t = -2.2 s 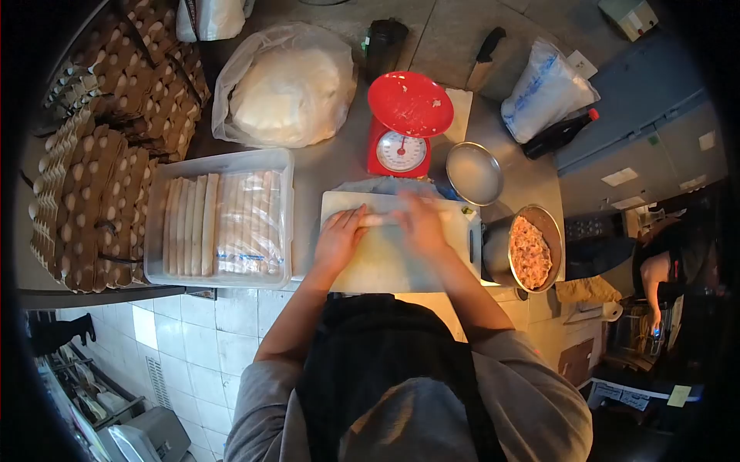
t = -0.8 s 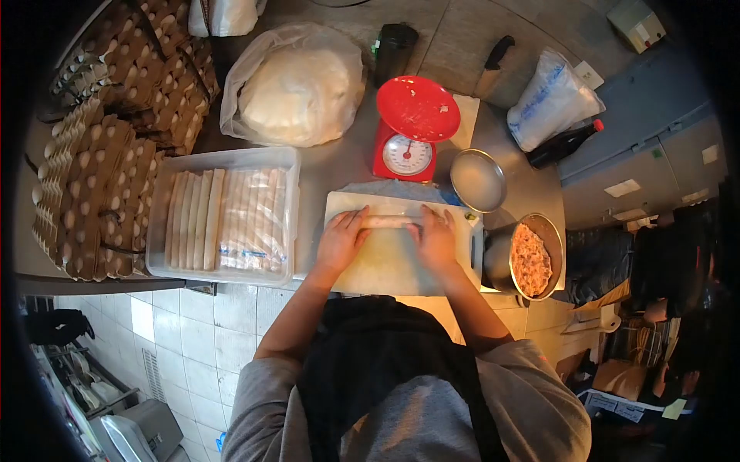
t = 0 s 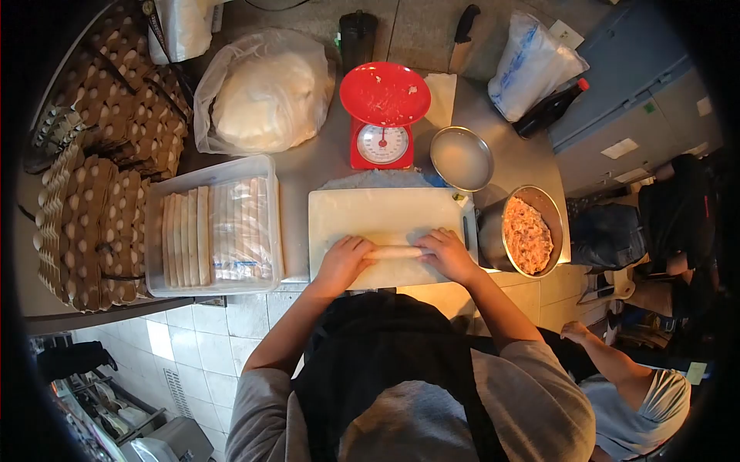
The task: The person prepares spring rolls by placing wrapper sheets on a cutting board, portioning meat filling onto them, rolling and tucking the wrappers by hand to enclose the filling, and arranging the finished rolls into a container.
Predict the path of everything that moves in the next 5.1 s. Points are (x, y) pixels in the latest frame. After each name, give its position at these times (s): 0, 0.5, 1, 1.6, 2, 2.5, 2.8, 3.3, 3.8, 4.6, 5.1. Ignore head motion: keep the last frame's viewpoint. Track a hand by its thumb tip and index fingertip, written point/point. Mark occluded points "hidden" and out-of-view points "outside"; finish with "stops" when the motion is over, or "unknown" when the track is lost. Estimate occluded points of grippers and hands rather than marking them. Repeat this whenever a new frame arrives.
rolled spring roll: (393, 252) (388, 220) (352, 220) (385, 242) (389, 251) (392, 247) (397, 248) (396, 251) (387, 238) (374, 220) (380, 219)
left hand: (371, 262)/(371, 250) (356, 177)/(352, 169) (362, 220)/(356, 212) (411, 241)/(396, 238) (416, 253)/(416, 239) (424, 258)/(401, 254) (429, 255)/(410, 258) (436, 261)/(412, 261) (420, 240)/(400, 242) (402, 204)/(393, 214) (332, 195)/(336, 194)
right hand: (422, 259)/(420, 245) (382, 237)/(380, 209) (372, 239)/(371, 224) (390, 296)/(383, 243) (392, 295)/(392, 256) (450, 277)/(403, 242) (423, 304)/(402, 246) (414, 296)/(403, 248) (368, 281)/(390, 252) (398, 241)/(387, 215) (423, 220)/(412, 203)

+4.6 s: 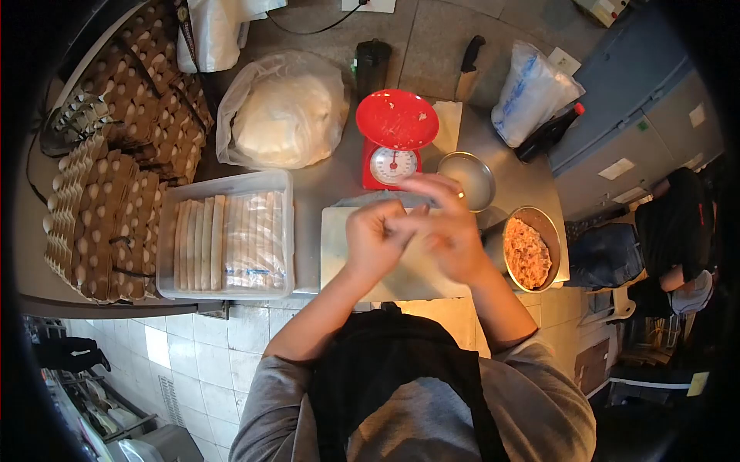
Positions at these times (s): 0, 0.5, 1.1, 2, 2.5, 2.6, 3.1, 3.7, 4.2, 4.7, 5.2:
rolled spring roll: (390, 229) (391, 233) (395, 232) (424, 258) (412, 238) (408, 238) (397, 229) (389, 249) (379, 245) (224, 230) (225, 245)
left hand: (414, 216)/(405, 226) (348, 209)/(351, 209) (418, 240)/(404, 240) (447, 275)/(431, 273) (439, 233)/(419, 235) (437, 225)/(417, 232) (420, 216)/(404, 227) (353, 242)/(351, 237) (333, 234)/(327, 221) (185, 214)/(189, 207) (224, 207)/(225, 199)
right hand: (412, 244)/(402, 223) (430, 236)/(420, 219) (403, 270)/(404, 239) (463, 264)/(431, 256) (412, 290)/(412, 251) (406, 283)/(412, 245) (412, 249)/(411, 215) (418, 267)/(413, 247) (392, 259)/(388, 248) (214, 224)/(223, 219) (221, 257)/(229, 232)

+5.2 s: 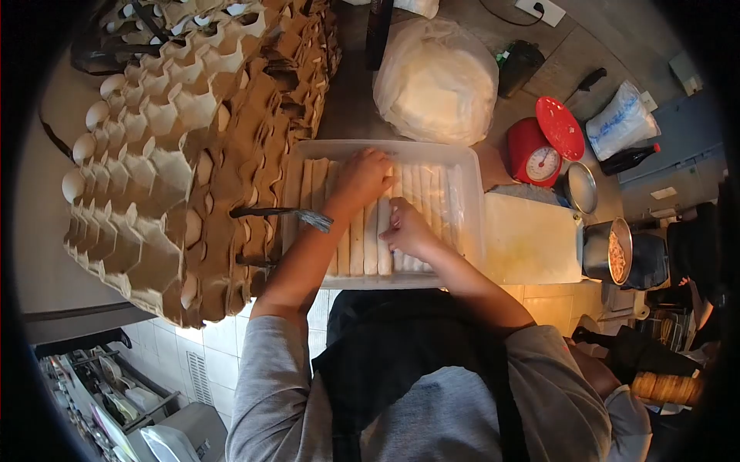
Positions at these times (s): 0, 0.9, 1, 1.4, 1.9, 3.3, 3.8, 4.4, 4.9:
stack of round wrapper sheets: hidden hidden hidden hidden hidden (430, 96) (522, 131) (522, 247) (526, 247)
left hand: (388, 176)/(387, 166) (372, 164)/(365, 150) (355, 172)/(352, 160) (371, 170)/(368, 158) (391, 201)/(392, 166) (430, 222)/(439, 199) (453, 132)/(472, 139) (500, 249)/(489, 245) (500, 258)/(502, 257)
right hand: (381, 236)/(387, 205) (393, 244)/(397, 205) (395, 223)/(399, 187) (377, 210)/(384, 176) (398, 245)/(396, 203) (449, 72)/(450, 74) (594, 78)/(580, 73) (565, 239)/(574, 223) (516, 259)/(516, 257)

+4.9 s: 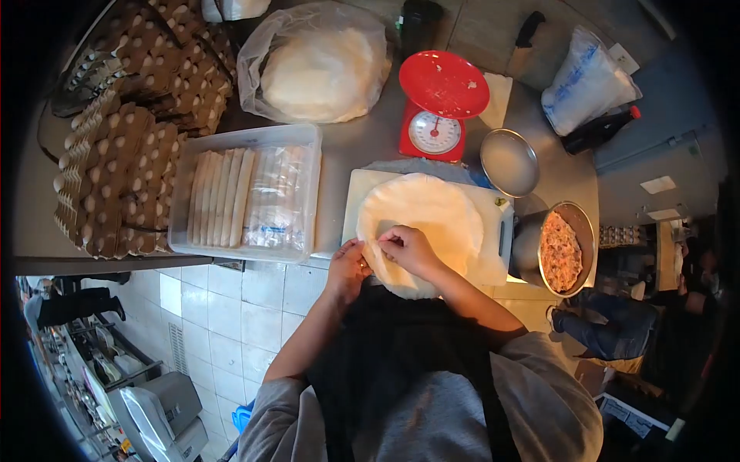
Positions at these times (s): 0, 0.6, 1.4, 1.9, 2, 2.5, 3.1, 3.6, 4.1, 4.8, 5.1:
stack of round wrapper sheets: (420, 233) (408, 235) (333, 50) (315, 62) (315, 62) (315, 62) (315, 62) (315, 62) (315, 62) hidden hidden
thin round wrapper sheet: hidden hidden (441, 240) (447, 222) (442, 228) (430, 228) (435, 230) (433, 229) (459, 225) (450, 222) (446, 198)
thin round wrapper sheet: hidden hidden hidden hidden hidden hidden hidden hidden (396, 213) (318, 65) (318, 65)
left hand: (359, 241)/(367, 241) (377, 238)/(378, 233) (297, 15)/(299, 6) (375, 167)/(372, 166) (370, 187)/(386, 198) (365, 221)/(376, 217) (378, 225)/(381, 222) (388, 233)/(381, 225) (367, 218)/(372, 203) (335, 104)/(329, 78) (364, 171)/(375, 183)
right hand: (380, 244)/(384, 242) (427, 231)/(424, 232) (476, 249)/(481, 235) (483, 219)/(492, 178) (501, 225)/(509, 188) (388, 244)/(395, 229) (385, 244)/(393, 230) (396, 241)/(397, 236) (495, 246)/(493, 238) (477, 238)/(491, 222) (493, 202)/(520, 167)

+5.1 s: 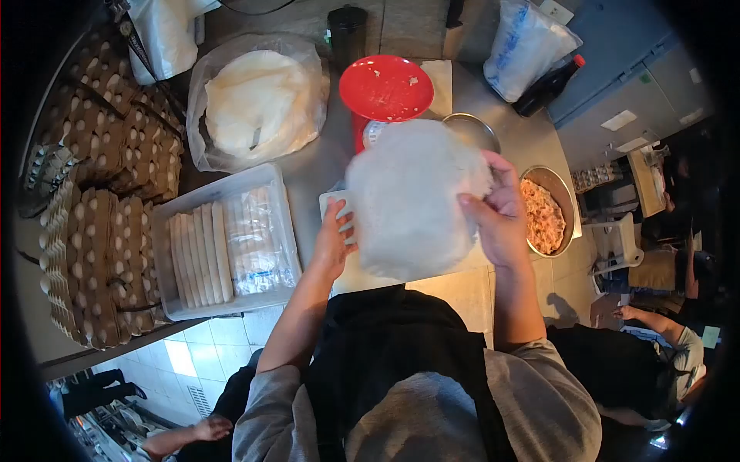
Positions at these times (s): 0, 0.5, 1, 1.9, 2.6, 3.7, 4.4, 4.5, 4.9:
thin round wrapper sheet: (416, 199) (404, 234) (408, 229) (402, 232) stops
portion of meat filling: hidden hidden hidden (530, 220) (419, 68) (390, 85) (382, 92) (387, 99) (398, 234)
left hand: (330, 197)/(344, 203) (368, 241)/(359, 213) (409, 240)/(408, 220) (522, 226)/(506, 204) (353, 248)/(332, 226) (352, 249)/(336, 231) (353, 250)/(335, 231) (353, 250)/(336, 232) (399, 257)/(381, 212)
right hand: (462, 196)/(480, 155) (460, 236)/(462, 215) (556, 211)/(559, 202) (530, 240)/(523, 220) (423, 86)/(411, 65) (395, 67)/(388, 63) (375, 106)/(369, 80) (391, 124)/(373, 98) (413, 243)/(407, 226)

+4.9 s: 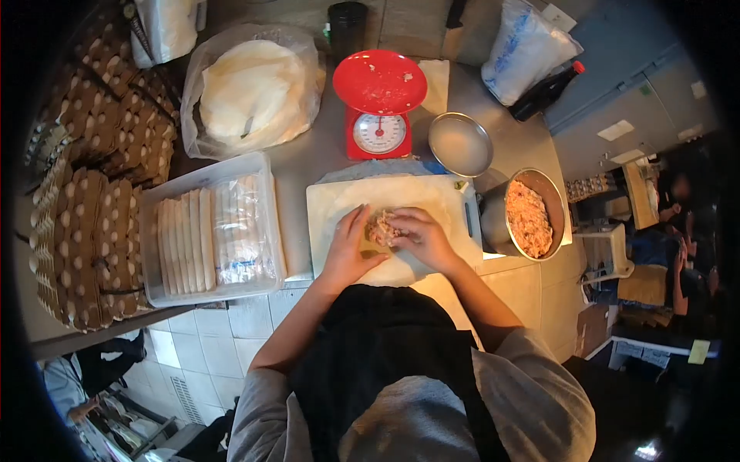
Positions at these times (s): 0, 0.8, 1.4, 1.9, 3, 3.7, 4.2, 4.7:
portion of meat filling: (383, 229) (392, 228) (418, 228) (405, 231) (368, 236) (391, 233) (393, 233) (397, 234)
left hand: (383, 253)/(366, 206) (384, 249)/(384, 221) (415, 237)/(415, 213) (394, 244)/(400, 222) (350, 248)/(351, 230) (417, 239)/(422, 218) (423, 238)/(428, 219) (383, 249)/(384, 232)
right hand: (398, 239)/(393, 222) (408, 241)/(404, 233) (426, 238)/(425, 217) (419, 238)/(413, 222) (396, 236)/(393, 233) (432, 236)/(431, 213) (439, 239)/(439, 218) (427, 239)/(422, 222)

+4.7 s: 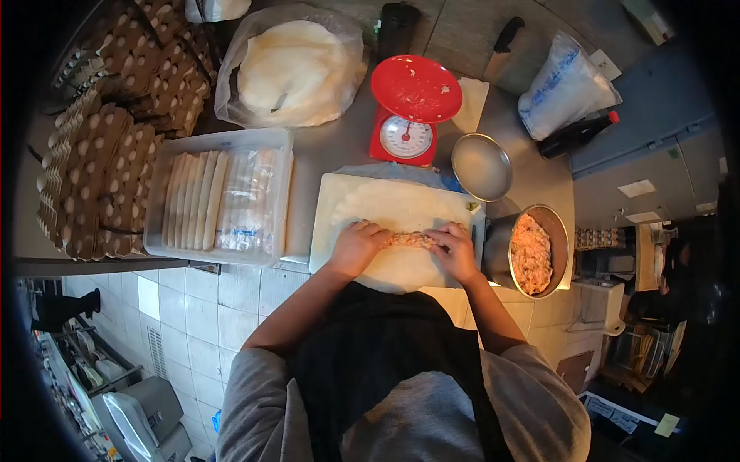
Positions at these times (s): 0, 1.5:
right hand: (428, 251)/(427, 234) (401, 247)/(402, 241)

